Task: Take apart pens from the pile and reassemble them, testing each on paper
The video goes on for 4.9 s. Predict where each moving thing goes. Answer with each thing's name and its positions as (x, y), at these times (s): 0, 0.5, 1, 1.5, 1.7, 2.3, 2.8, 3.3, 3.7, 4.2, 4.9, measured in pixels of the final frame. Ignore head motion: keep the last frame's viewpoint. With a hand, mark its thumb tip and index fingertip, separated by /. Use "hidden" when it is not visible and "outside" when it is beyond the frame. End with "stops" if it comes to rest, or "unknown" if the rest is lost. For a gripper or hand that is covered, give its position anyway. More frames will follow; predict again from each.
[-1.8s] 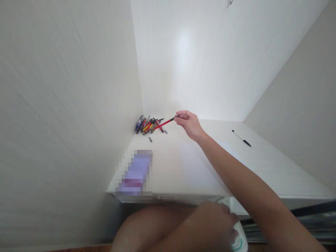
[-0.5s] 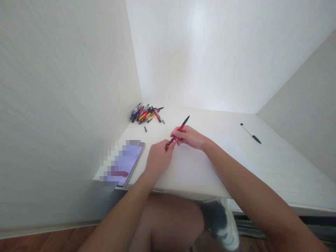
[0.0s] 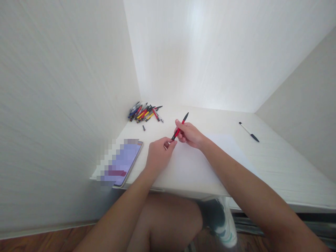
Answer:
red pen with black grip: (179, 130) (179, 131) (177, 129) (178, 127) (180, 126) (188, 121) (187, 121) (186, 121) (182, 120) (176, 122) (175, 121)
black pen cap with clip: (173, 139) (173, 140) (169, 144) (171, 137) (171, 134) (168, 134) (169, 140) (176, 147) (180, 152) stops
left hand: (175, 141)/(174, 145) (178, 140)/(175, 148) (175, 137)/(177, 148) (173, 133)/(177, 144) (172, 133)/(175, 143) (169, 136)/(174, 143) (171, 141)/(177, 141) (176, 147)/(182, 145) (178, 151)/(184, 152) stops
right hand: (174, 119)/(178, 134) (172, 122)/(181, 138) (167, 128)/(177, 144) (168, 123)/(177, 142) (172, 119)/(180, 135) (177, 118)/(182, 129) (178, 119)/(180, 130) (177, 122)/(179, 130) (176, 122)/(176, 130) (174, 119)/(174, 132) (182, 116)/(183, 119)

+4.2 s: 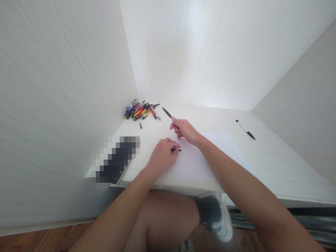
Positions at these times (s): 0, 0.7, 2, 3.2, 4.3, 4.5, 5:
red pen with black grip: (173, 119) (172, 118) (176, 128) (176, 130) (190, 121) (192, 119) (192, 123)
black pen cap with clip: (176, 149) (176, 150) (160, 130) (163, 133) (197, 108) (203, 110) (203, 119)
left hand: (176, 149)/(181, 148) (174, 150)/(179, 148) (163, 132)/(162, 129) (166, 134)/(163, 132) (165, 133)/(164, 127) (178, 146)/(181, 146) (185, 162)/(184, 149)
right hand: (171, 116)/(171, 129) (179, 113)/(180, 116) (170, 124)/(181, 133) (170, 127)/(180, 135) (183, 107)/(185, 122) (189, 108)/(182, 119) (179, 125)/(181, 126)

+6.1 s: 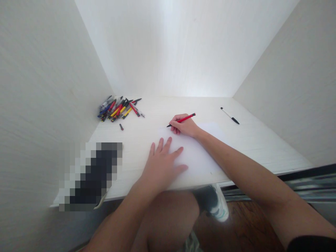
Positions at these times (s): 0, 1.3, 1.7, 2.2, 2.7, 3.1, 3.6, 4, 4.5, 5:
red pen with black grip: (181, 120) (181, 120) (181, 121) (182, 120) (182, 121) (182, 120) (181, 120) (182, 120) (191, 112) (199, 104)
black pen cap with clip: (192, 115) (191, 115) (192, 115) (192, 115) (192, 115) (192, 114) (192, 114) (192, 113) (205, 109) (207, 90)
right hand: (171, 123)/(171, 127) (171, 123)/(172, 128) (171, 123)/(172, 128) (172, 123)/(173, 127) (172, 123)/(172, 128) (172, 123)/(173, 127) (173, 123)/(173, 126) (173, 123)/(173, 127) (182, 110)/(181, 113) (203, 85)/(194, 100)

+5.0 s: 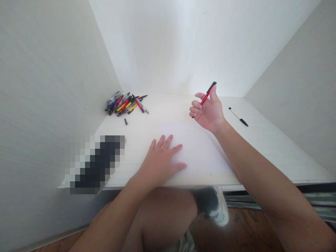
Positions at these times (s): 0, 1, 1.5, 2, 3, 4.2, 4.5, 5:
red pen with black grip: (203, 102) (195, 111) (188, 119) (193, 119) (179, 132) (176, 137) (185, 128) (191, 113)
black pen cap with clip: (212, 87) (194, 97) (179, 106) (181, 105) (165, 130) (162, 134) (161, 134) (163, 141)
left hand: (184, 164)/(180, 147) (183, 152)/(185, 148) (174, 141)/(175, 141) (175, 143)/(175, 143) (170, 132)/(167, 144) (164, 132)/(161, 148) (159, 131)/(159, 143) (164, 141)/(165, 143)
right hand: (208, 82)/(198, 97) (193, 92)/(199, 111) (181, 110)/(175, 106) (182, 107)/(177, 101) (167, 132)/(176, 138) (163, 140)/(178, 144) (170, 128)/(179, 135) (181, 110)/(183, 120)

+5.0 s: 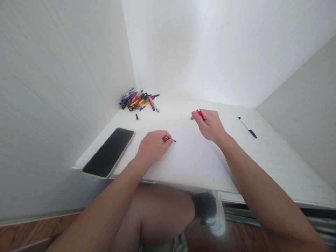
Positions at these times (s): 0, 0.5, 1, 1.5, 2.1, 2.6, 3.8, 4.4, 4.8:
red pen with black grip: (203, 117) (194, 119) (187, 123) (182, 124) (185, 126) (186, 126) (185, 126) (183, 124) (180, 124)
left hand: (172, 140)/(172, 142) (174, 139)/(173, 139) (176, 132)/(176, 141) (168, 126)/(167, 136) (169, 123)/(168, 138) (169, 122)/(167, 138) (171, 128)/(166, 139) (173, 131)/(173, 138) (166, 128)/(163, 138)
right hand: (193, 112)/(193, 122) (205, 99)/(193, 118) (193, 106)/(185, 123) (190, 109)/(197, 128) (181, 117)/(195, 134) (181, 120)/(185, 135) (181, 121)/(184, 132) (188, 110)/(196, 126) (186, 114)/(188, 127)

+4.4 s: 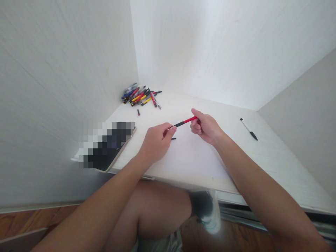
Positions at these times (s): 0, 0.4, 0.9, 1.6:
left hand: (174, 128)/(174, 135) (168, 124)/(165, 134) (174, 129)/(175, 132) (166, 123)/(164, 136)
right hand: (192, 108)/(198, 125) (189, 111)/(190, 125) (192, 109)/(194, 118) (185, 124)/(187, 124)

